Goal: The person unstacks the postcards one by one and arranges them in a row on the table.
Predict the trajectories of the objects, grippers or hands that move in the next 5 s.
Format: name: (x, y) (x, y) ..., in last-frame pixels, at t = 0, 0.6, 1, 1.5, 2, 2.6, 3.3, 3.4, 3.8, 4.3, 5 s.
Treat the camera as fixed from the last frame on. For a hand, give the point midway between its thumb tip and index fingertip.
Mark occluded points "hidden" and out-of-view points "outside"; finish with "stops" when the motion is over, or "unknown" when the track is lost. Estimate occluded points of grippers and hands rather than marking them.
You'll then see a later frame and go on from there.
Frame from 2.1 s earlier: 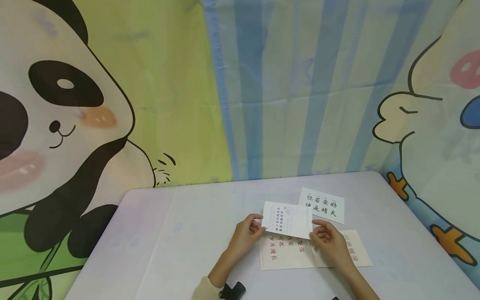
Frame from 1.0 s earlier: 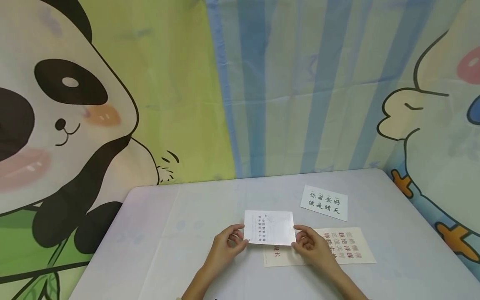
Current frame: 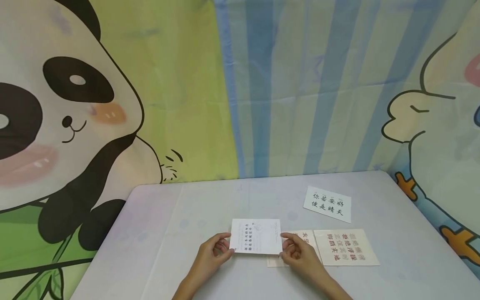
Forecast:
white postcard with small vertical text: (256, 236) (246, 241) (241, 245) (238, 249) stops
left hand: (231, 246) (221, 252) (216, 256) (213, 260) (214, 261) (213, 259) (220, 251) (223, 251) (234, 242) (252, 237) (277, 225)
right hand: (279, 247) (269, 251) (263, 255) (262, 258) (261, 259) (259, 259) (265, 254) (267, 254) (275, 251) (290, 245) (324, 231)

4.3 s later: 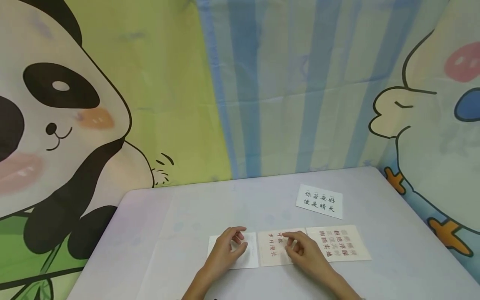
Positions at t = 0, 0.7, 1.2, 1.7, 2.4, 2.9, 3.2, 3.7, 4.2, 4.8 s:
white postcard with large dark calligraphy: (319, 202) (319, 202) (319, 202) (319, 202) (319, 202) (320, 200) (319, 198) (313, 199) (306, 200) (297, 205)
left hand: (245, 238) (270, 225) (290, 216) (297, 206) (299, 206) (298, 206) (297, 203) (290, 202) (284, 207) (275, 213)
right hand: (283, 244) (316, 229) (335, 217) (342, 213) (340, 215) (341, 211) (341, 209) (335, 209) (328, 209) (319, 213)

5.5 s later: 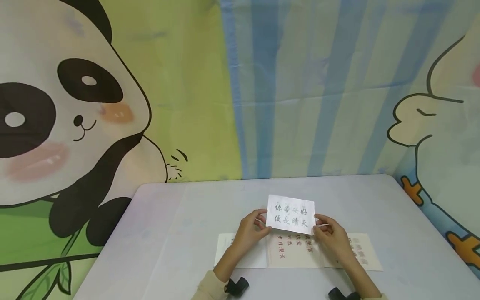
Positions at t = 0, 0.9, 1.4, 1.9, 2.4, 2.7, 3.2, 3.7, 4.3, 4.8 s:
white postcard with large dark calligraphy: (291, 214) (266, 223) (254, 226) (240, 228) (225, 231) (216, 234) (205, 236) (197, 238) (193, 241) (190, 246)
left hand: (268, 222) (244, 231) (232, 234) (218, 237) (203, 239) (194, 242) (184, 244) (175, 246) (171, 250) (167, 256)
right hand: (314, 222) (291, 229) (278, 234) (264, 237) (248, 240) (239, 242) (226, 245) (217, 246) (213, 248) (210, 254)

